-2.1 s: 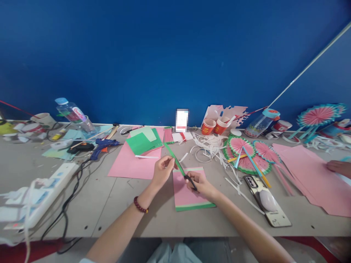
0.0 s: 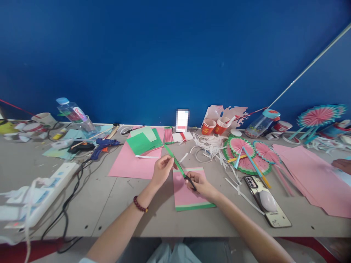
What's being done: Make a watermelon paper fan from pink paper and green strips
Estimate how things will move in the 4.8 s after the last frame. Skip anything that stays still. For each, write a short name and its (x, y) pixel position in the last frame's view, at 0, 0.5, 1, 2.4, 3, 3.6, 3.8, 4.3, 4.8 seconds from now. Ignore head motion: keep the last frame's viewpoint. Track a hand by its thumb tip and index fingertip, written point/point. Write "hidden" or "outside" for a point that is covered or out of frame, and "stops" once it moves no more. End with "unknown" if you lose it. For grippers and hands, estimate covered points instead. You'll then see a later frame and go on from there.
narrow green paper strip: (175, 159) (176, 161) (176, 162) (177, 163) (177, 165) stops

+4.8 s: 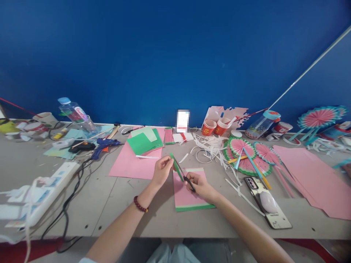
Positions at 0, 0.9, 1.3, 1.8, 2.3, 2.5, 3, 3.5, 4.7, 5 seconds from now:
black-handled scissors: (186, 178) (187, 178) (186, 178) (205, 158) (212, 158) (215, 158) stops
narrow green paper strip: (177, 167) (178, 168) (178, 168) (178, 164) (167, 168) (168, 168) (168, 158) stops
left hand: (174, 160)/(173, 168) (177, 161)/(176, 170) (177, 161)/(175, 171) (175, 159)/(175, 166) (168, 161)/(165, 166) (167, 161)/(167, 165) (164, 158)/(167, 157) (169, 159)/(173, 157) (187, 182)/(190, 172) (188, 183)/(192, 175)
right hand: (183, 182)/(188, 183) (184, 180)/(189, 184) (184, 180)/(189, 183) (202, 159)/(204, 166) (211, 161)/(214, 165) (214, 161)/(217, 165) (217, 162)/(216, 161) (207, 161)/(205, 162) (207, 162)/(205, 159) (203, 162)/(200, 159)

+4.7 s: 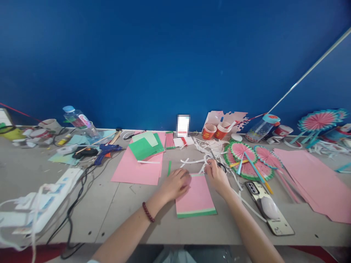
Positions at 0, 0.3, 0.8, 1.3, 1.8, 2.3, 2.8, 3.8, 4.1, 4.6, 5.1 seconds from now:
white tape roll: (208, 161) (204, 162) (194, 166) (191, 168) (192, 171) (188, 170) (194, 169) stops
left hand: (188, 187)/(192, 177) (189, 188)/(193, 179) (185, 175)/(185, 160) (186, 177)/(188, 167) (187, 176)/(186, 178) (185, 173)/(187, 176) (186, 174)/(188, 169) (186, 174)/(186, 170) (186, 175)/(187, 170) (187, 175)/(185, 172) (186, 174)/(186, 168)
right hand: (208, 166)/(206, 163) (204, 166)/(201, 163) (194, 177)/(192, 176) (191, 180)/(189, 178) (194, 180)/(187, 180) (189, 182)/(186, 183) (191, 180)/(189, 182) stops

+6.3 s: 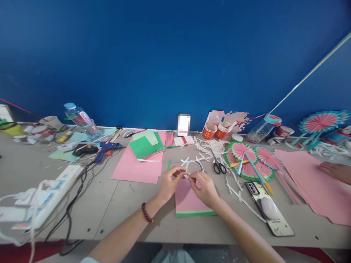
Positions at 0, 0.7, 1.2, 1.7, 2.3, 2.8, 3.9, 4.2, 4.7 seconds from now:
white tape roll: (195, 169) (202, 168) (207, 173) (198, 167) (187, 174) (190, 166) (194, 154) (192, 157) (192, 157)
left hand: (185, 172)/(185, 169) (181, 172)/(185, 171) (182, 195)/(184, 187) (186, 185)/(185, 184) (177, 171)/(178, 174) (176, 173)/(177, 175) (181, 179)/(183, 176) (181, 176)/(183, 177) (180, 175)/(185, 172)
right hand: (192, 178)/(190, 180) (195, 173)/(193, 173) (203, 173)/(201, 173) (197, 168)/(193, 170) (190, 170)/(186, 167) (193, 169)/(190, 172) (196, 161)/(190, 161) (196, 162)/(188, 161) (190, 170)/(191, 175)

